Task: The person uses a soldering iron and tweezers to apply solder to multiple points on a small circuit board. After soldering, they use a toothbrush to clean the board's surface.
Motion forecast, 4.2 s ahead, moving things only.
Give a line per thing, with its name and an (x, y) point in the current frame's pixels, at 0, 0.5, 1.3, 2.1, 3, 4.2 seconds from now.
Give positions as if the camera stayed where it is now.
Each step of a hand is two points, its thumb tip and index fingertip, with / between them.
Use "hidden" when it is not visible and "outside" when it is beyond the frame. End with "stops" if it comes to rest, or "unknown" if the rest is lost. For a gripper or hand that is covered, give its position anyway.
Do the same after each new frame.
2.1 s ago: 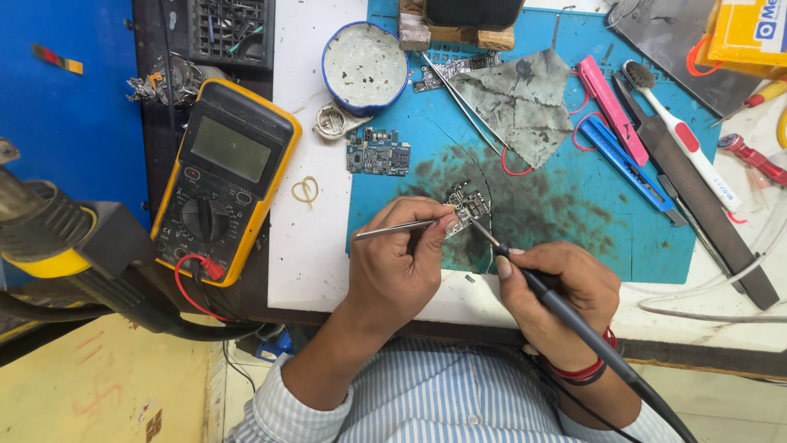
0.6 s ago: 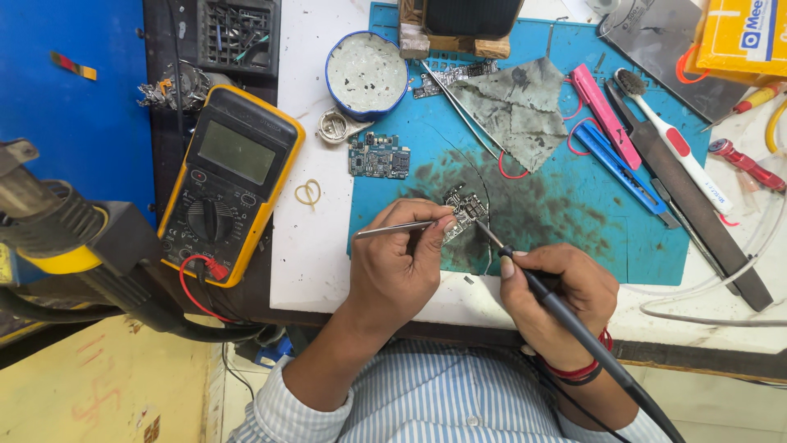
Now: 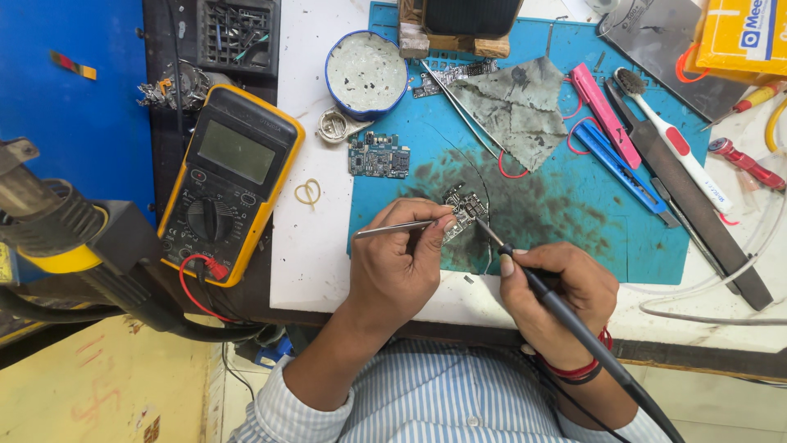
black soldering iron: (567, 315) (563, 315) (558, 314) (557, 314) (558, 308) (554, 288)
left hand: (448, 216)/(444, 212) (450, 217)/(442, 214) (449, 217)/(444, 213) (447, 217)/(442, 212) (450, 213)/(445, 206) outside
right hand: (510, 258)/(523, 255) (507, 261)/(519, 255) (500, 264)/(514, 257) (500, 263)/(513, 255) (502, 252)/(515, 244) (503, 236)/(514, 229)

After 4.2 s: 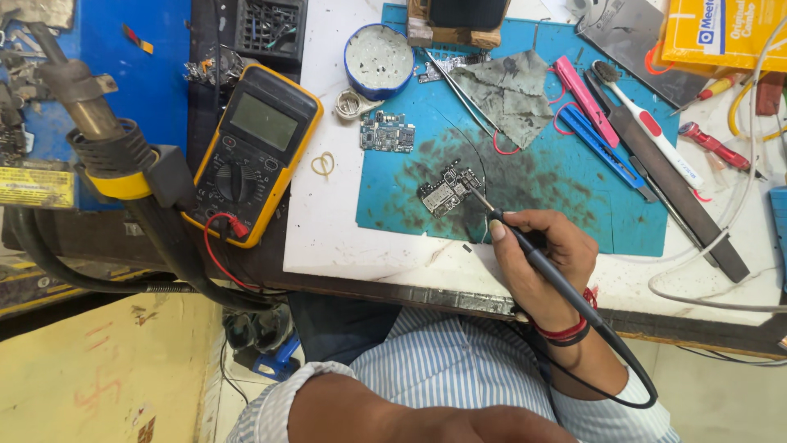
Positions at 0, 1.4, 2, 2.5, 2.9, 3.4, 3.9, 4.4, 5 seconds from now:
black soldering iron: (548, 272) (546, 245) (569, 286) (567, 290) (566, 290) (567, 288) (564, 288) stops
metal tweezers: hidden (354, 225) (402, 208) (406, 213) (406, 212) (406, 210) stops
left hand: outside (355, 218)/(378, 191) (431, 204)/(431, 199) (439, 210)/(438, 202) (438, 206)/(437, 198) (437, 204)/(436, 198) (437, 202)/(436, 196) (437, 204)/(435, 198) (432, 198)/(430, 192)
right hand: (500, 224)/(510, 217) (501, 202)/(514, 157) (513, 249)/(525, 243) (508, 253)/(518, 247) (507, 255)/(518, 249) (509, 249)/(519, 245) (504, 252)/(515, 247) (507, 246)/(516, 241) (498, 250)/(507, 242)

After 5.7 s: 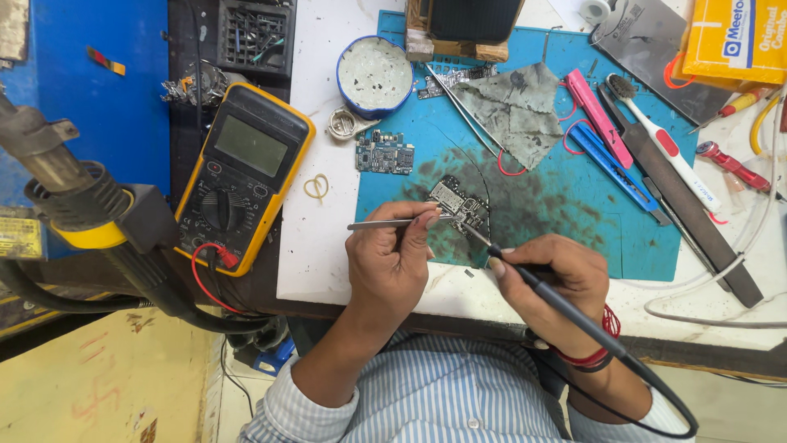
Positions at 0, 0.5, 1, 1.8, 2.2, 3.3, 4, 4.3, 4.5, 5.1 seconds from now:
black soldering iron: (562, 306) (574, 292) (566, 303) (560, 306) (556, 309) stops
metal tweezers: (400, 223) (381, 274) (398, 234) stops
left hand: (431, 214)/(432, 208) (412, 258)/(399, 241) (437, 231)/(443, 214) stops
right hand: (500, 266)/(510, 258) (515, 248)/(531, 232) (502, 254)/(512, 250) (500, 261)/(508, 255) (497, 262)/(507, 255) (496, 267)/(505, 260) (498, 260)/(507, 252) stops

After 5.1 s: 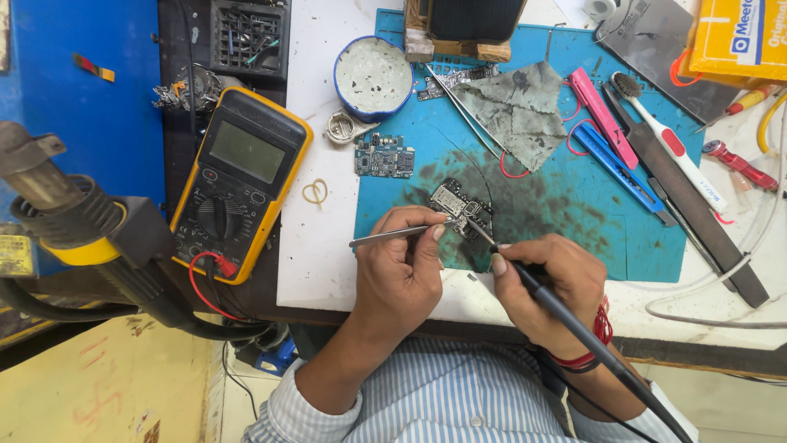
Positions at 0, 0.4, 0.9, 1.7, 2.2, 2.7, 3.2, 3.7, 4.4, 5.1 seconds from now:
black soldering iron: (556, 308) (554, 311) (553, 310) (552, 307) (566, 299) (511, 240) (519, 247) (559, 270) (571, 293) (568, 303)
metal tweezers: (398, 233) (397, 233) (397, 233) (398, 232) (398, 221) (372, 180) (380, 193) (396, 218) (399, 232) (409, 245)
small black circuit board: (460, 207) (461, 207) (461, 208) (461, 208) (460, 205) (462, 171) (470, 189) (469, 206) (467, 213) (469, 217)
left hand: (438, 226)/(438, 217) (434, 224)/(438, 216) (435, 225)/(438, 216) (435, 224)/(437, 217) (433, 215)/(435, 209) (404, 172)/(405, 162) (416, 188)/(414, 176) (437, 215)/(438, 206) (442, 225)/(440, 215) (447, 231)/(447, 221)
right hand: (497, 261)/(506, 252) (495, 265)/(503, 256) (495, 264)/(503, 252) (492, 261)/(502, 247) (510, 237)/(515, 223) (488, 194)/(497, 177) (480, 221)/(507, 183) (530, 239)/(563, 196) (509, 251)/(519, 242) (507, 254)/(516, 249)

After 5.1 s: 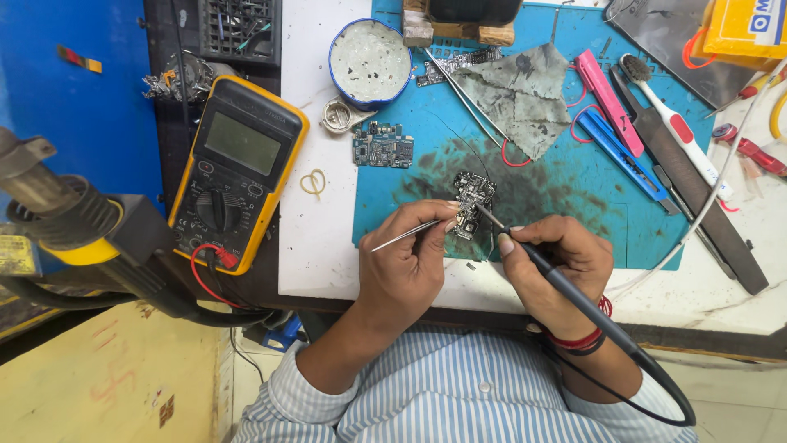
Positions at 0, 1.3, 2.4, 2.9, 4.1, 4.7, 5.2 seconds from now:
black soldering iron: (567, 288) (567, 289) (567, 289) (566, 288) (547, 260) (563, 288) (564, 288)
metal tweezers: (409, 233) (405, 230) (401, 228) (399, 228) (402, 220) stops
right hand: (508, 239)/(517, 235) (506, 236)/(519, 232) (505, 237)/(515, 233) (503, 237)/(514, 233) (519, 234)/(544, 183) (500, 239)/(508, 233) (503, 238)/(511, 232)

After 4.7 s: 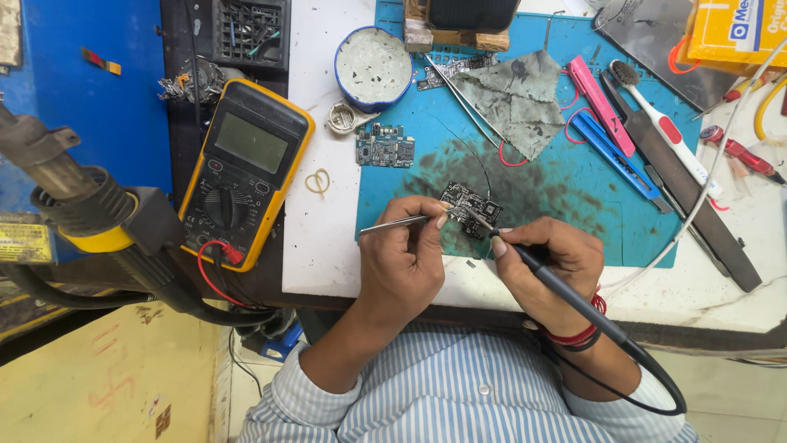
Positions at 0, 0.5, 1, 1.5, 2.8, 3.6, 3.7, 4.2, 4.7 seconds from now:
black soldering iron: (562, 289) (562, 289) (562, 289) (562, 290) (561, 289) (562, 279) (549, 274) (536, 282) (566, 287)
right hand: (499, 241)/(507, 236) (502, 240)/(510, 235) (502, 243)/(510, 236) (500, 244)/(508, 238) (499, 242)/(507, 237) (507, 232)/(517, 216) (508, 225)/(514, 204) (493, 232)/(501, 213) (505, 244)/(512, 236)

